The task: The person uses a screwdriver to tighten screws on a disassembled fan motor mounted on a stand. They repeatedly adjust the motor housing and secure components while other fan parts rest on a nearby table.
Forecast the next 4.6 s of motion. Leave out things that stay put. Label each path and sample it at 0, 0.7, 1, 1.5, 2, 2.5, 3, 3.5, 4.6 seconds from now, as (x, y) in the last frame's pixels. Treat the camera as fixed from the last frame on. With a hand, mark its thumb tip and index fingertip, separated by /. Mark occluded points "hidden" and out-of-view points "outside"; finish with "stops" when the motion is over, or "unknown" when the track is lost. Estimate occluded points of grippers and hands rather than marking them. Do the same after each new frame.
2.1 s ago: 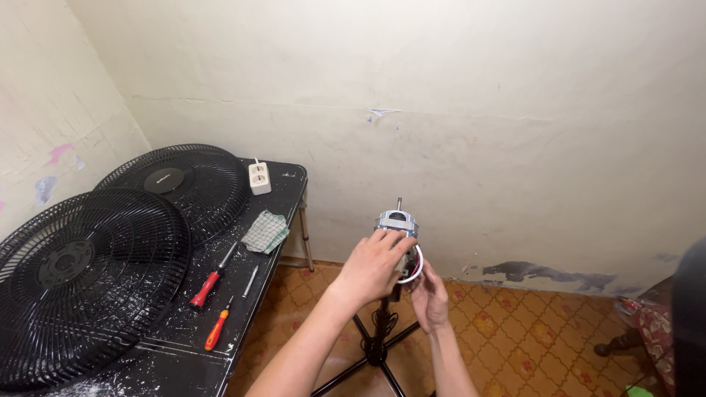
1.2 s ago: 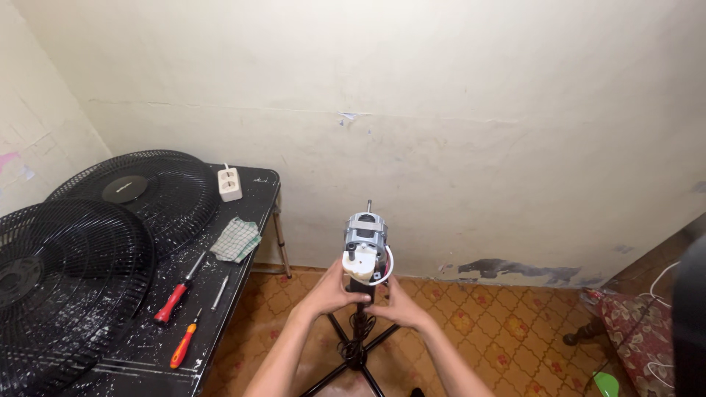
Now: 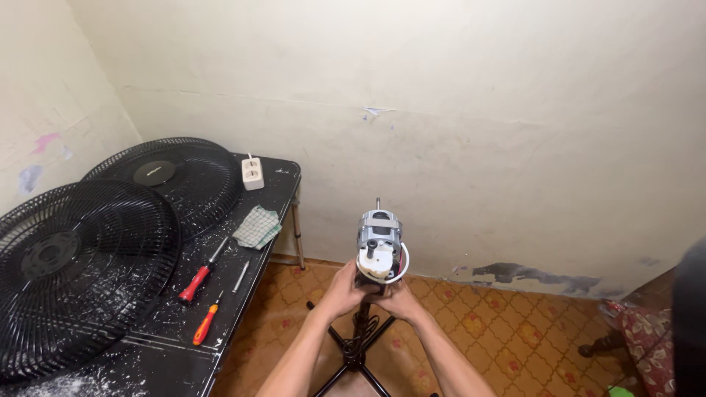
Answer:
fan motor on black stand: (378, 247) (383, 245) (379, 242) (383, 240) (370, 248) (370, 248) (370, 248) (369, 250) (351, 242)
red and black screwdriver: (201, 276) (201, 276) (201, 276) (201, 276) (201, 276) (201, 276) (198, 275) (196, 265) (335, 319)
small orange screwdriver: (206, 322) (202, 323) (200, 324) (184, 330) (219, 324) (194, 334) (190, 339) stops
left hand: (377, 289)/(370, 255) (225, 298)/(218, 286) (206, 322)/(199, 314) (191, 324)/(181, 308) (227, 319)/(221, 301) (205, 321)/(192, 311) (197, 289)/(182, 282) (196, 281)/(181, 277) (336, 340)/(325, 312)
right hand: (367, 300)/(368, 276) (367, 295)/(374, 270) (364, 295)/(372, 269) (367, 299)/(385, 261) (406, 309)/(424, 267) (403, 301)/(415, 264) (400, 283)/(403, 242) (383, 237)/(380, 208) (366, 229)/(364, 216)

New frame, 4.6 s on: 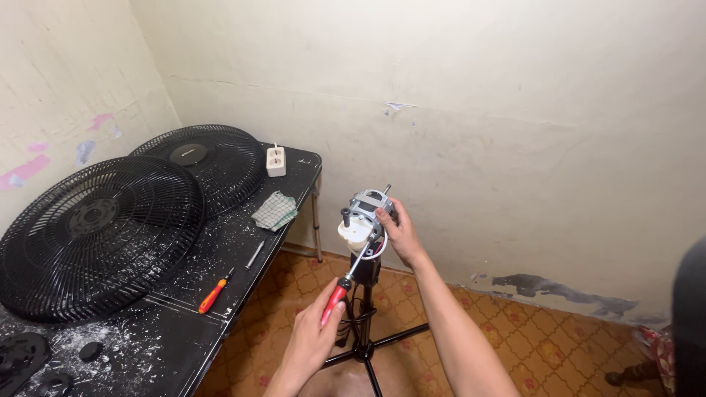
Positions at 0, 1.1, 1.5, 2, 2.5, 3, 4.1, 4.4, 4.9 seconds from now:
red and black screwdriver: (342, 287) (353, 290) (354, 289) (357, 284) (351, 289) (349, 287) (353, 289) (358, 292) (359, 288)
left hand: (340, 305)/(334, 281) (355, 306)/(346, 282) (356, 305)/(349, 284) (352, 297)/(363, 291) (339, 292)/(360, 299) (352, 295)/(347, 298) (358, 293)/(348, 301) (362, 295)/(352, 301) (351, 281)/(366, 297)

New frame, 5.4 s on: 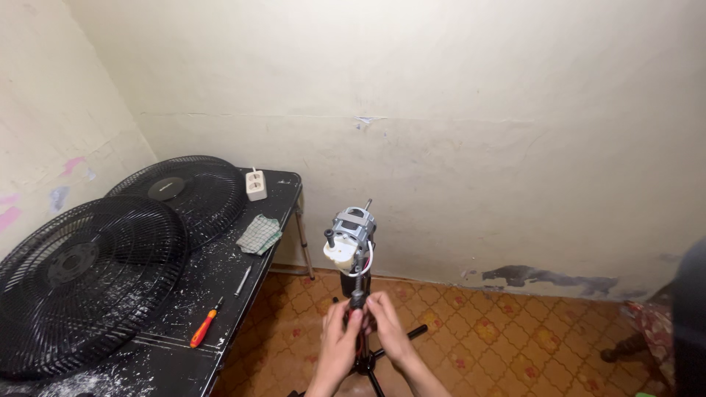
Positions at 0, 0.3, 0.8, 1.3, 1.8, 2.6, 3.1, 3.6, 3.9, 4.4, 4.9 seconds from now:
fan motor on black stand: (349, 238) (349, 238) (346, 208) (345, 211) stops
red and black screwdriver: (357, 300) (390, 296) (371, 289) (355, 268) (351, 263) (354, 263) (352, 265) stops
left hand: (360, 314)/(357, 304) (381, 294)/(382, 286) (346, 237)/(357, 181) (339, 235)/(353, 181) (337, 237)/(352, 185) stops
right hand: (375, 298)/(367, 302) (392, 301)/(378, 300) (371, 294)/(373, 272) (358, 267)/(358, 248) (357, 260)/(352, 243) (361, 261)/(352, 244) (357, 263)/(351, 246) stops

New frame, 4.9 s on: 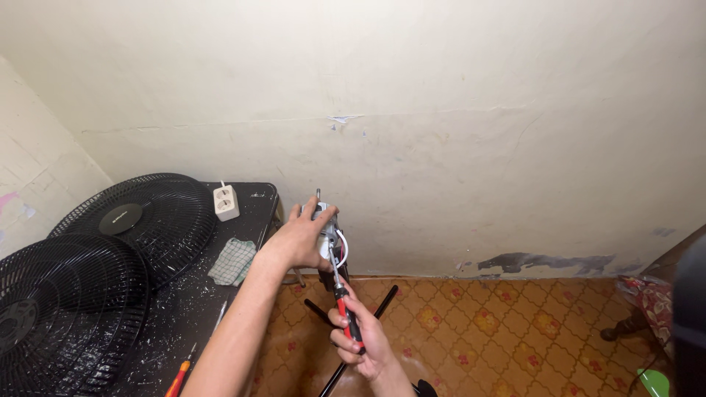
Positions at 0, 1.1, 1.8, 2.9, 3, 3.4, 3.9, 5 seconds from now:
red and black screwdriver: (344, 303) (348, 299) (351, 301) (267, 365) (247, 368) (169, 353) (165, 338) (182, 332)
small orange screwdriver: (179, 378) (179, 378) (179, 378) (179, 378) (179, 378) (179, 378) (179, 378) (189, 368)
left hand: (324, 273)/(336, 206) (326, 270)/(336, 207) (326, 264)/(328, 197) (267, 364)/(264, 346) (245, 364)/(239, 347) (174, 360)/(158, 349) (168, 339)/(158, 333) (176, 360)/(163, 356)
right hand: (349, 298)/(339, 278) (354, 299)/(342, 272) (346, 310)/(352, 273) (341, 347)/(351, 305) (347, 328)/(357, 290) (341, 285)/(360, 257) (334, 278)/(345, 255) (339, 280)/(348, 257)

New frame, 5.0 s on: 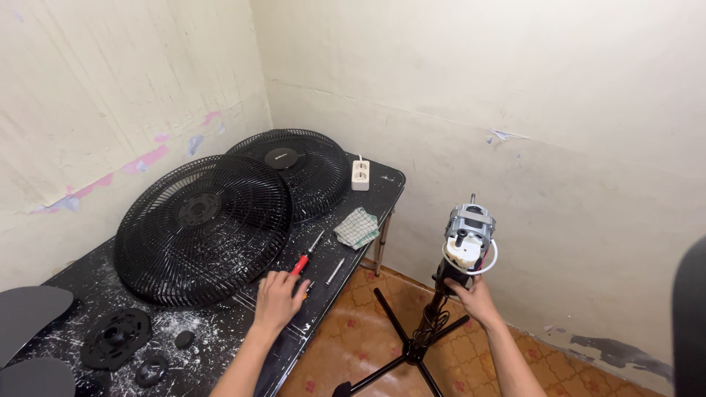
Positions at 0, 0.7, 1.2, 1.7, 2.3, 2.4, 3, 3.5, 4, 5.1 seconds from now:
fan motor on black stand: (468, 239) (466, 254) (467, 248) (467, 248) (471, 254) (474, 258) (448, 284) (451, 284) (447, 285) (473, 271)
small orange screwdriver: (303, 294) (316, 292) (459, 320) (501, 341) (480, 344) (479, 347) (496, 359) (490, 354) (483, 353) (495, 320)
left hand: (306, 283)/(297, 275) (323, 299)/(313, 292) (465, 323)/(459, 313) (460, 304)/(432, 261) (477, 292)/(464, 268) (479, 296)/(464, 271) (466, 328)/(430, 273) (444, 319)/(446, 309) (441, 317)/(440, 307) (472, 305)/(468, 244)
right hand: (447, 279)/(459, 263) (446, 294)/(459, 268) (481, 338)/(470, 321) (511, 359)/(493, 347) (487, 359)/(474, 349) (487, 363)/(473, 353) (506, 384)/(494, 363) (500, 381)/(490, 362) (491, 376)/(483, 360) (501, 332)/(497, 317)

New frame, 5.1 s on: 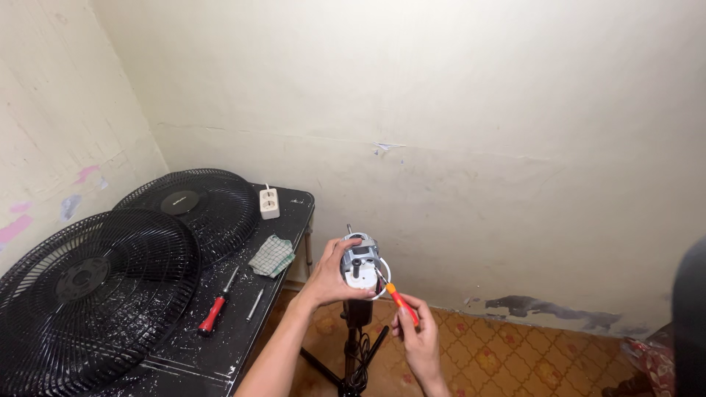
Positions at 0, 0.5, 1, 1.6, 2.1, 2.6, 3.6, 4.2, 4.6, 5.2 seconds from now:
fan motor on black stand: (360, 264) (359, 257) (359, 258) (360, 260) (356, 260) (356, 258) (363, 261) (375, 265) (376, 277) (372, 273)
small orange screwdriver: (400, 302) (385, 293) (386, 290) (380, 291) (376, 287) (372, 301) (391, 296) (411, 291) (408, 304) (403, 304)
left hand: (370, 294)/(358, 241) (370, 288)/(367, 252) (372, 289)/(367, 258) (372, 292)/(369, 261) (369, 290)/(358, 256) (367, 287)/(374, 278) (376, 302)/(360, 281) (373, 301)/(350, 266) (377, 273)/(389, 261) (368, 296)/(349, 269)
right hand: (400, 311)/(396, 299) (381, 299)/(384, 289) (382, 293)/(388, 287) (376, 290)/(383, 285) (375, 297)/(383, 274) (384, 306)/(392, 295) (389, 302)/(391, 295) (412, 300)/(415, 288) (410, 313)/(422, 298) (409, 320)/(429, 299)

